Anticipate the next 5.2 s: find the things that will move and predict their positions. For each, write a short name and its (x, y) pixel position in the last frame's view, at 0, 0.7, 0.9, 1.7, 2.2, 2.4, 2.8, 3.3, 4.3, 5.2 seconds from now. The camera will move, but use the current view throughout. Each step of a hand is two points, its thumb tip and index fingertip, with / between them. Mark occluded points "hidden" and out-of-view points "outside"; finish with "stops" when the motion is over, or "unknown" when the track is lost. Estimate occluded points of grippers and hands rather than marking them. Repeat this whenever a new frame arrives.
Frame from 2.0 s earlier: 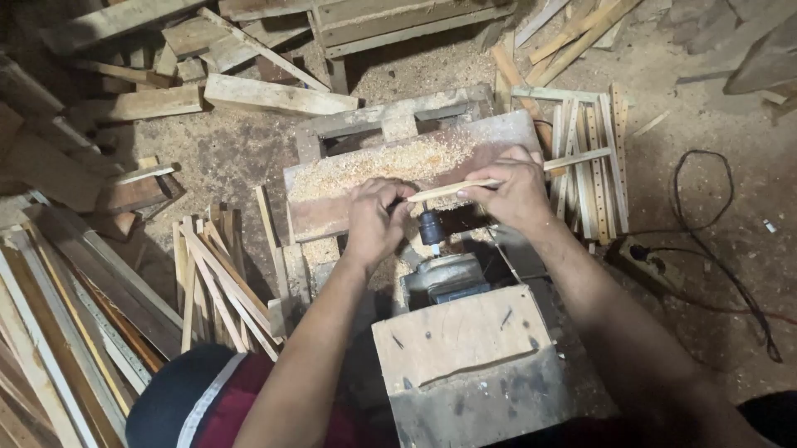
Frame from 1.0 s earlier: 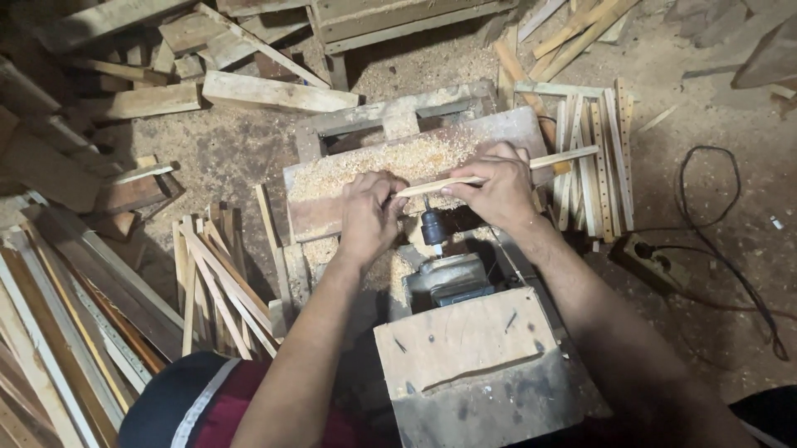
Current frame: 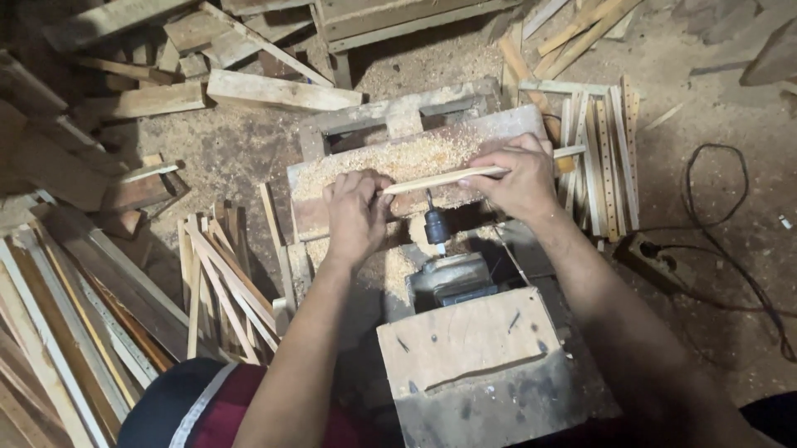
thin pale wooden strip: (476, 172) (475, 179) (475, 178) (458, 177) (459, 178) (457, 177) (449, 176) (446, 181) (432, 176) (431, 188)
left hand: (392, 199)/(389, 195) (391, 203)/(390, 202) (396, 203)/(405, 190) (388, 199)/(386, 194) (390, 202)/(386, 198) (390, 198)/(388, 192) (395, 197)/(391, 189) (393, 200)/(391, 197) (389, 195)/(387, 188) (394, 201)/(391, 199)

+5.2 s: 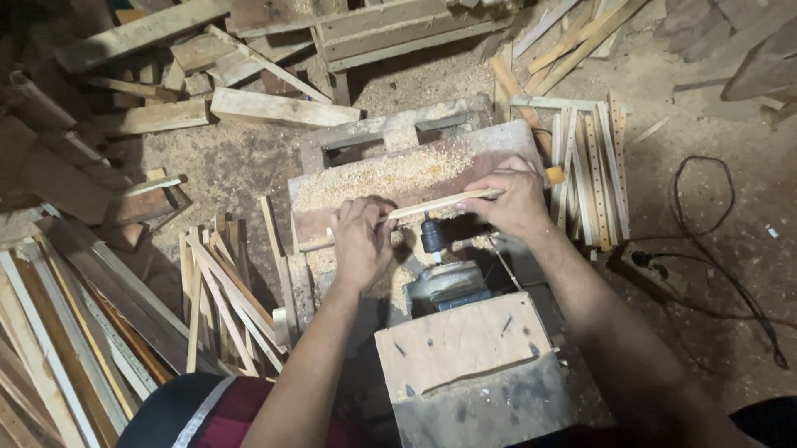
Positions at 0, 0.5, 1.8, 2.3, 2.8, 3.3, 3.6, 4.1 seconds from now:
thin pale wooden strip: (430, 207) (413, 198) (399, 199) (396, 206) (396, 211) (380, 203) (377, 209) (378, 214)
left hand: (394, 220)/(392, 217) (388, 214)/(385, 204) (381, 212)/(377, 205) (392, 214)/(390, 208) (396, 218)/(394, 215) (380, 211)/(376, 205) (395, 212)/(394, 206) (398, 216)/(396, 214)
right hand: (465, 206)/(471, 193) (461, 197)/(463, 181) (461, 196)/(462, 177) (458, 198)/(458, 184) (461, 203)/(460, 189) (456, 195)/(457, 180) (456, 199)/(455, 186) (458, 202)/(459, 190)

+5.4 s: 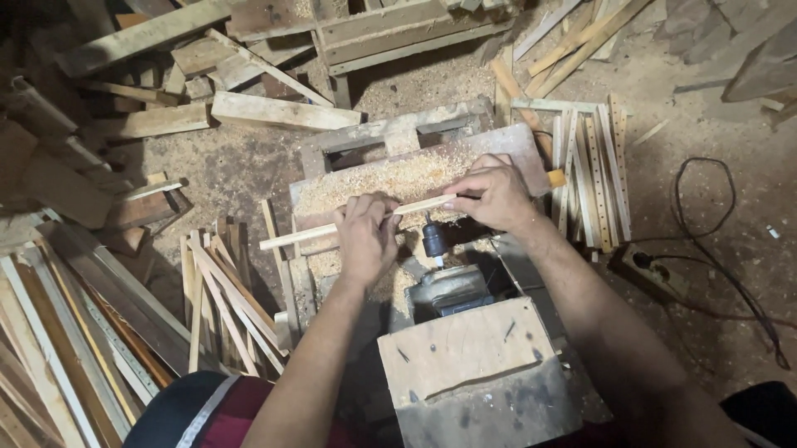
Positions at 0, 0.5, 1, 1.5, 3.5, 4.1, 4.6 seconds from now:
left hand: (400, 217)/(396, 213) (397, 213)/(395, 209) (400, 214)/(397, 207) (400, 217)/(399, 214) (544, 173)/(540, 144) (213, 314)/(217, 312) (272, 313)/(278, 314)
right hand: (450, 205)/(450, 192) (454, 201)/(453, 188) (446, 202)/(444, 193) (443, 206)/(445, 198) (603, 172)/(599, 180) (236, 297)/(222, 275) (229, 297)/(231, 282)

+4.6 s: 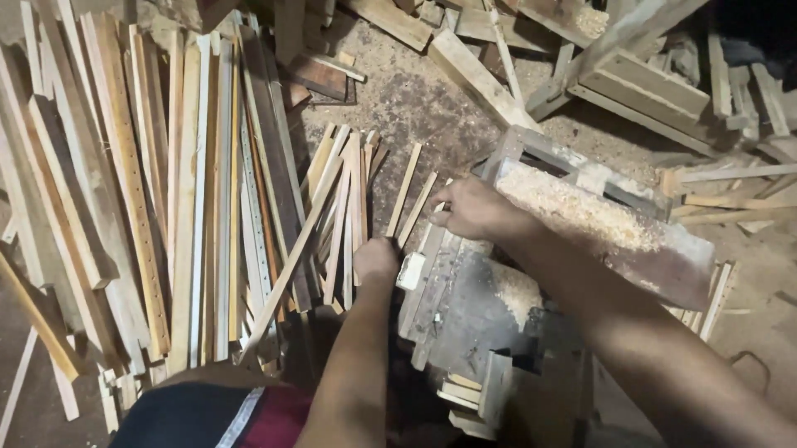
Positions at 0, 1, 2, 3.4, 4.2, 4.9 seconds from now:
thin pale wooden strip: (397, 209) (636, 268) (647, 283) (648, 294) (633, 286) (630, 287)
left hand: (387, 250)/(384, 253) (613, 271)/(623, 258) (602, 262)/(607, 256) (607, 271)/(614, 265) (595, 264)/(597, 261) (591, 261)/(595, 258)
right hand: (436, 223)/(434, 210) (675, 288)/(673, 271) (641, 280)/(655, 272) (638, 287)/(651, 281) (634, 281)/(649, 277) (640, 285)/(655, 277)

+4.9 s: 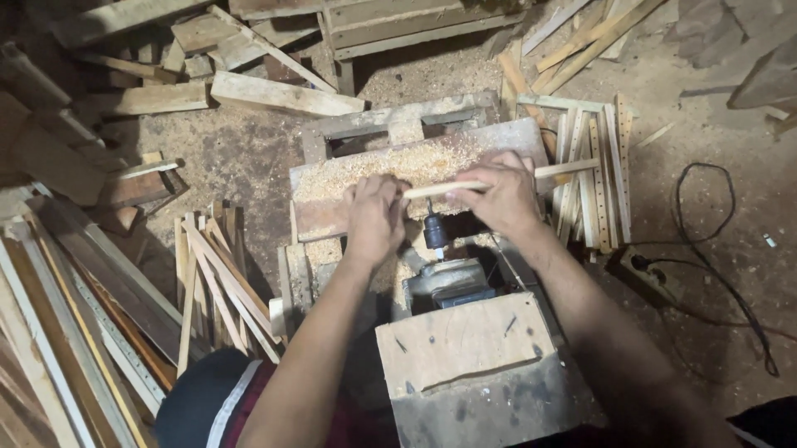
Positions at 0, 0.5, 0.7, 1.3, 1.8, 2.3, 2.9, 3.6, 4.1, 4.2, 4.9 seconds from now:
thin pale wooden strip: (493, 180) (476, 180) (475, 181) (472, 183) (459, 182) (461, 189) (445, 181) (445, 187) (433, 184) (431, 187) (426, 192)
left hand: (403, 200)/(405, 195) (388, 203)/(388, 197) (389, 204)/(388, 199) (394, 205)/(402, 192) (398, 197)/(394, 193) (397, 206)/(392, 202) (386, 201)/(386, 193) (390, 208)/(388, 203) (405, 197)/(402, 190) (404, 197)/(399, 192) (400, 204)/(396, 199)

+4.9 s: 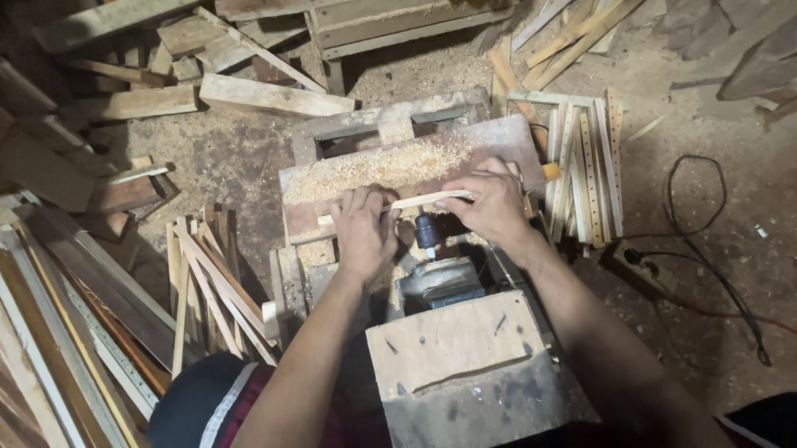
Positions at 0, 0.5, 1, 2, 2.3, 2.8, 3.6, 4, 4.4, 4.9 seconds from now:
thin pale wooden strip: (421, 200) (411, 194) (403, 199) (390, 199) (387, 200) (390, 205) (369, 202) (368, 210) (358, 201) (352, 205)

